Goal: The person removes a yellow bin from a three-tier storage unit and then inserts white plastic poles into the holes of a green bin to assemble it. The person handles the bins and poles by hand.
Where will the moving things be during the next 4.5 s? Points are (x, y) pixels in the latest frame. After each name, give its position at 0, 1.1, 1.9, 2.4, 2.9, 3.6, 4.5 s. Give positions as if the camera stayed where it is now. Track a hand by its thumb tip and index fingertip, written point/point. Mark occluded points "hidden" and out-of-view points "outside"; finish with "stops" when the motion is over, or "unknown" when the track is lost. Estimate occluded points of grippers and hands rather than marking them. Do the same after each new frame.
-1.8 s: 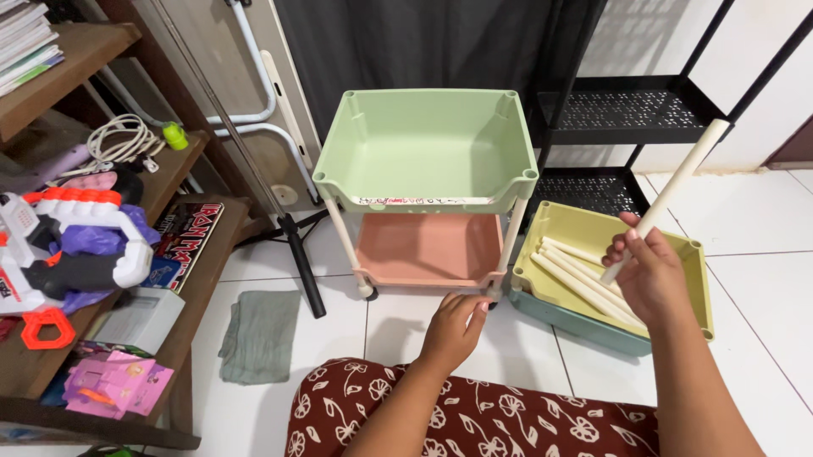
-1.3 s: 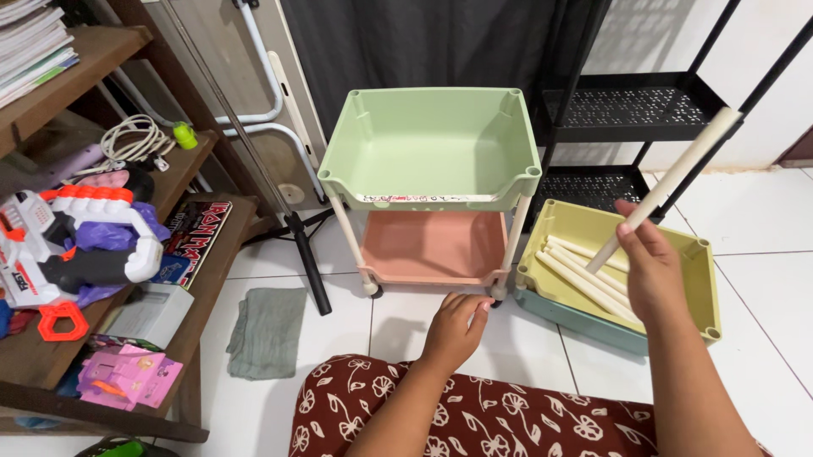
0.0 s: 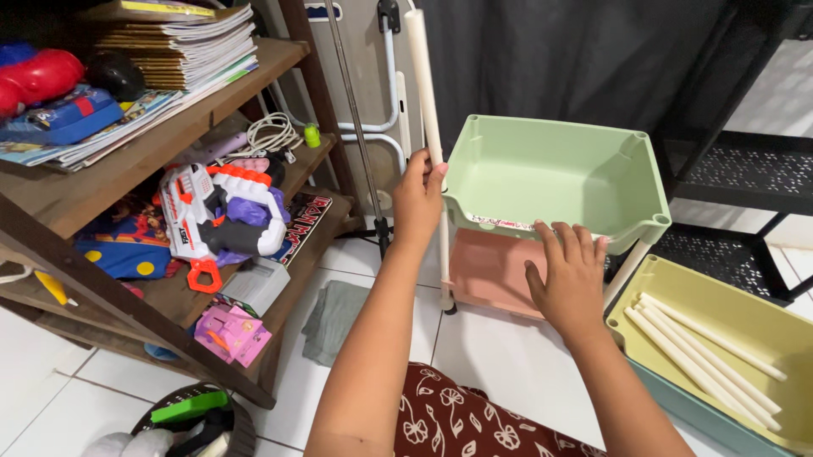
green and pink bin cart: (544, 207) (547, 205) (543, 218) (539, 234) (540, 227) stops
white plastic pole: (428, 102) (446, 99) (438, 111) (424, 127) (425, 128) (414, 138) (416, 139)
left hand: (444, 166)/(435, 151) (451, 168)/(440, 154) (444, 175)/(434, 161) (437, 143)/(433, 138) (443, 138)/(444, 151) (444, 151)/(437, 178) (437, 147)/(440, 174)
right hand: (529, 266)/(540, 223) (527, 251)/(536, 218) (527, 247)/(527, 236) (496, 271)/(505, 258) (479, 264)/(498, 262) stops

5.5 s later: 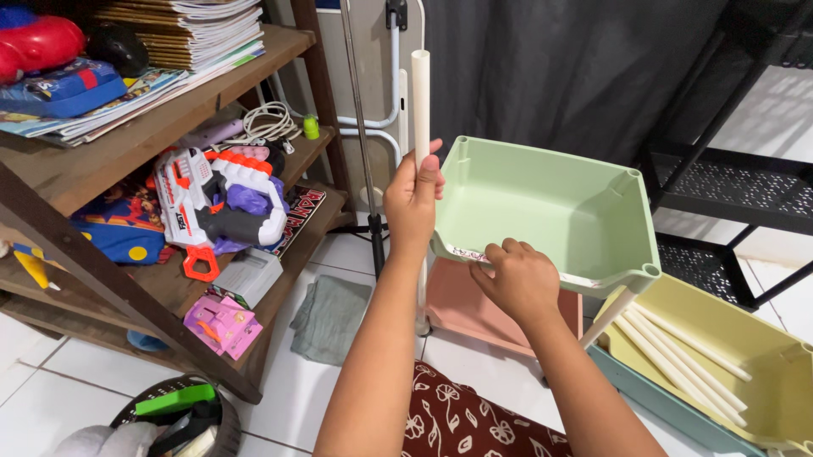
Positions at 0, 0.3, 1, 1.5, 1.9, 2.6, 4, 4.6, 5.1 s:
left hand: (432, 158)/(440, 145) (430, 158)/(442, 163) (444, 144)/(439, 181) (441, 148)/(437, 181) (441, 149)/(437, 180) (441, 153)/(436, 180) (438, 155)/(436, 156) (530, 216)/(526, 189) (642, 268)/(643, 249)
right hand: (474, 265)/(494, 265) (474, 266)/(494, 265) (475, 264)/(494, 266) (474, 265)/(495, 267) (475, 264)/(495, 267) (474, 265)/(496, 268) (616, 252)/(615, 222) (664, 334)/(669, 319) (636, 373)/(638, 373)

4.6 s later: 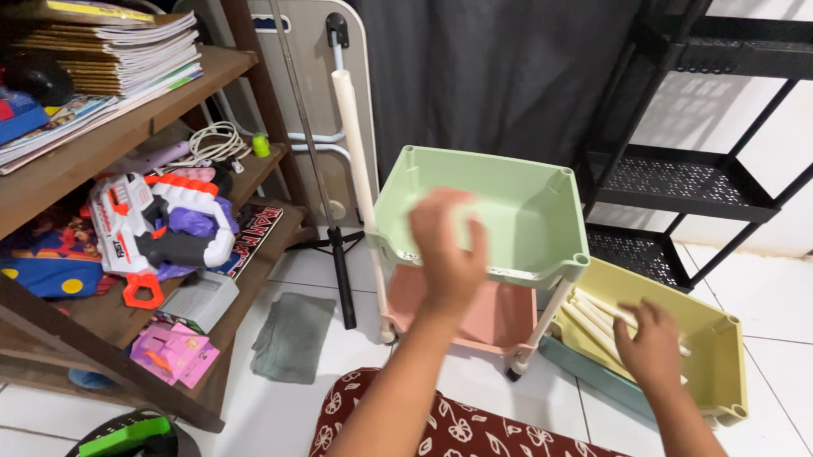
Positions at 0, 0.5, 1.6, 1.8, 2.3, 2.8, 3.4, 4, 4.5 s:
green and pink bin cart: (489, 241) (479, 242) (477, 234) (476, 233) (475, 233) (478, 233) (478, 238) stops
white plastic pole: hidden hidden hidden hidden (609, 355) (647, 277) (651, 157) (631, 167) (630, 172)
left hand: (473, 220)/(466, 195) (584, 260)/(585, 242) (580, 259)/(582, 239) (580, 259)/(580, 239) (578, 258)/(579, 237) (581, 259)/(581, 237) (589, 269)/(580, 249) (588, 277)/(576, 255) (590, 274)/(579, 257)
right hand: (618, 321)/(621, 306) (600, 360)/(602, 360) (589, 362)/(594, 363) (587, 361)/(599, 367) (587, 358)/(605, 368) (631, 314)/(651, 305) (606, 208)/(636, 180) (603, 216)/(622, 188) (599, 228)/(619, 198)

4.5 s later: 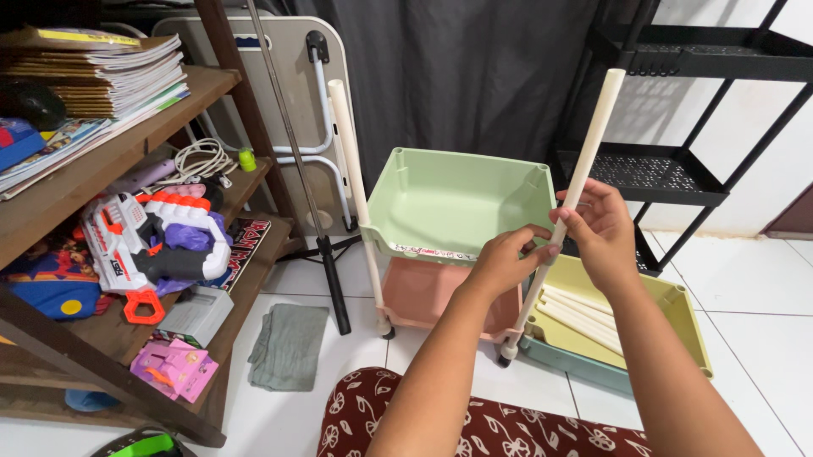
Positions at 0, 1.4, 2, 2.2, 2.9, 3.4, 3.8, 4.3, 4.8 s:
white plastic pole: (586, 159) (587, 170) (586, 168) (586, 167) (585, 166) (584, 165) (584, 166) (583, 170) (554, 179)
left hand: (559, 252)/(549, 240) (556, 252)/(544, 244) (555, 251)/(541, 251) (559, 261)/(534, 246) (554, 264)/(535, 248) (553, 264)/(538, 247) (553, 264)/(538, 245) (556, 271)/(542, 242) (536, 279)/(529, 251)
right hand: (563, 210)/(578, 183) (555, 225)/(566, 218) (557, 221)/(564, 198) (560, 214)/(558, 194) (552, 199)/(554, 197) (559, 179)/(558, 200) (555, 184)/(561, 207) (557, 186)/(555, 206) (531, 201)/(525, 215)

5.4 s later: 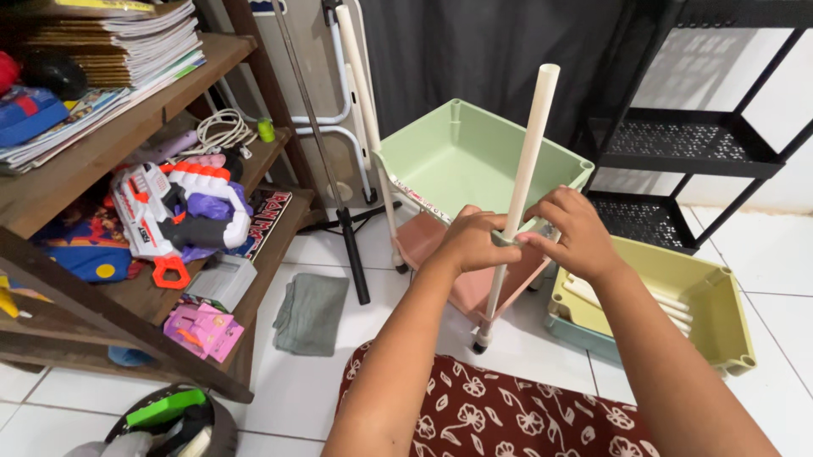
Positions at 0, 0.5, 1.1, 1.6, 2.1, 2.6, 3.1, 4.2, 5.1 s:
green and pink bin cart: (480, 197) (492, 190) (496, 183) (487, 188) (491, 183) (484, 182) (492, 186) (492, 182) (486, 180)
white plastic pole: (528, 152) (476, 146) (444, 130) (413, 126) (407, 119) stops
white plastic pole: hidden hidden hidden hidden hidden hidden (624, 321) (596, 311) (602, 260)
left hand: (515, 258)/(517, 231) (484, 231)/(479, 209) (455, 175)/(454, 171) (427, 167)/(432, 177) (477, 202)/(478, 186) (505, 208)/(502, 192) (518, 215)/(499, 205) (512, 211)/(492, 204) (508, 210)/(490, 203)
right hand: (520, 242)/(530, 218) (482, 234)/(501, 220) (468, 220)/(480, 208) (482, 214)/(502, 211) (489, 215)/(502, 208) (510, 234)/(532, 193) (542, 329)/(569, 308) (573, 316)/(581, 311) (598, 275)/(606, 270)

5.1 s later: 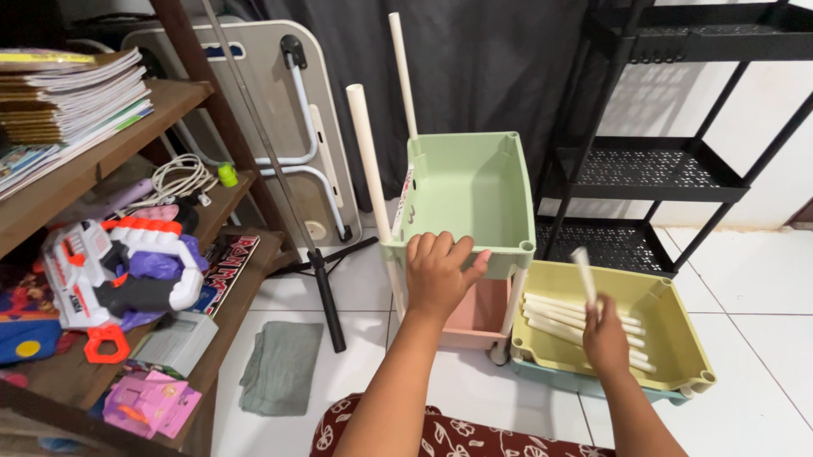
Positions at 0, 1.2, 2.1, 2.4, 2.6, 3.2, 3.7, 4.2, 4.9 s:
white plastic pole: (589, 292) (560, 145) (559, 146) (557, 146) (554, 147) (554, 147) (543, 151) (535, 161) (546, 160)
right hand: (587, 308)/(595, 301) (533, 205)/(516, 202) (530, 219)/(514, 212) (528, 220)/(514, 212) (527, 220)/(514, 212) (530, 221)/(518, 217) (524, 222)/(513, 220) (520, 233)/(513, 229) (521, 235)/(511, 231)

